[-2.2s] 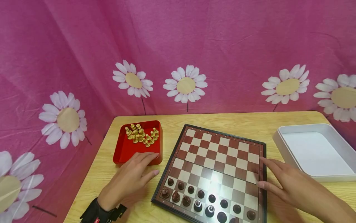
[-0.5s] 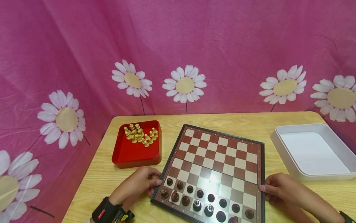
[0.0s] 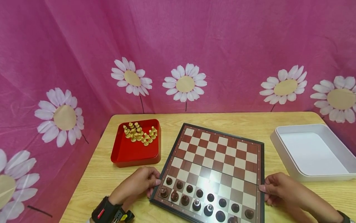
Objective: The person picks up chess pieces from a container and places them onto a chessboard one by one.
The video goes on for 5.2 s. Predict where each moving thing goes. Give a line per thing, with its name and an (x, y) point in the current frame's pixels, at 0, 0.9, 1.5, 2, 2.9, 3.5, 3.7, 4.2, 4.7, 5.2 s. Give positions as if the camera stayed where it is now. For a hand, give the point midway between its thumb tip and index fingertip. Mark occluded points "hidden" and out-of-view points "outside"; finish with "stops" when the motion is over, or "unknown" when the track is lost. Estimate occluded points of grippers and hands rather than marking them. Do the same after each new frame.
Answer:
left hand: (163, 178) (163, 181) (164, 183) (164, 184) (166, 187) stops
right hand: (259, 187) (259, 182) (258, 177) (257, 174) (255, 168) stops

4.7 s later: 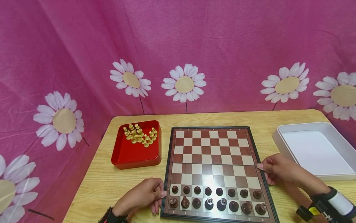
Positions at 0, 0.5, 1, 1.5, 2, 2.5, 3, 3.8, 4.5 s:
left hand: (168, 191) (168, 191) (169, 191) (168, 191) (168, 191) (168, 190) (162, 174) (145, 143) (137, 135)
right hand: (257, 166) (257, 166) (256, 165) (256, 165) (257, 165) (256, 165) (258, 172) (262, 181) (260, 181)

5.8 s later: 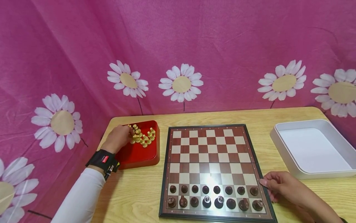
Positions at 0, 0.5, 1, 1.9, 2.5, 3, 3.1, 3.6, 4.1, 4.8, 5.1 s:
gold chess rook: (132, 140) (131, 140) (131, 141) (143, 125) (165, 123) (174, 126) (174, 127) (177, 132) stops
left hand: (138, 136) (136, 138) (136, 138) (149, 123) (169, 120) (178, 123) (179, 124) (180, 127) stops

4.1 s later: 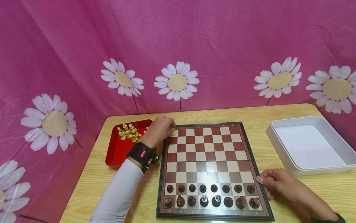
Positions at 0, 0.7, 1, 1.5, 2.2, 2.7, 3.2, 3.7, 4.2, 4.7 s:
left hand: (178, 128) (177, 129) (177, 129) (177, 126) (148, 124) (140, 130) (138, 132) (138, 133) (137, 133) (136, 125)

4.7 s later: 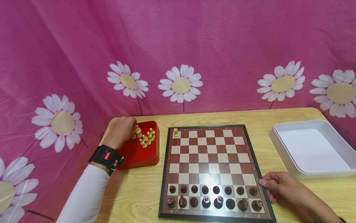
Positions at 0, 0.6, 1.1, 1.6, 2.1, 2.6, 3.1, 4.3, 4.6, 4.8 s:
gold chess knight: (137, 129) (150, 120) (168, 118) (181, 121) (185, 128) (185, 131) stops
left hand: (140, 126) (153, 117) (171, 116) (184, 119) (188, 124) (188, 127) (188, 127) (181, 120) (170, 119) (164, 119)

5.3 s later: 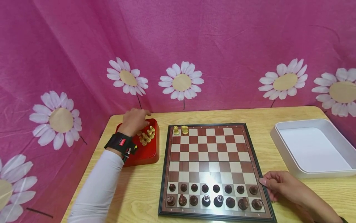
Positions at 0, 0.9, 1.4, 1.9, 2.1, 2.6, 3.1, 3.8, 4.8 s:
gold chess bishop: (135, 125) (135, 125) (135, 126) (135, 125) (135, 126) (136, 125) (136, 123) (148, 117) (177, 116)
left hand: (154, 119) (140, 126) (141, 123) (140, 126) (141, 124) (142, 124) (142, 117) (152, 112) (179, 110)

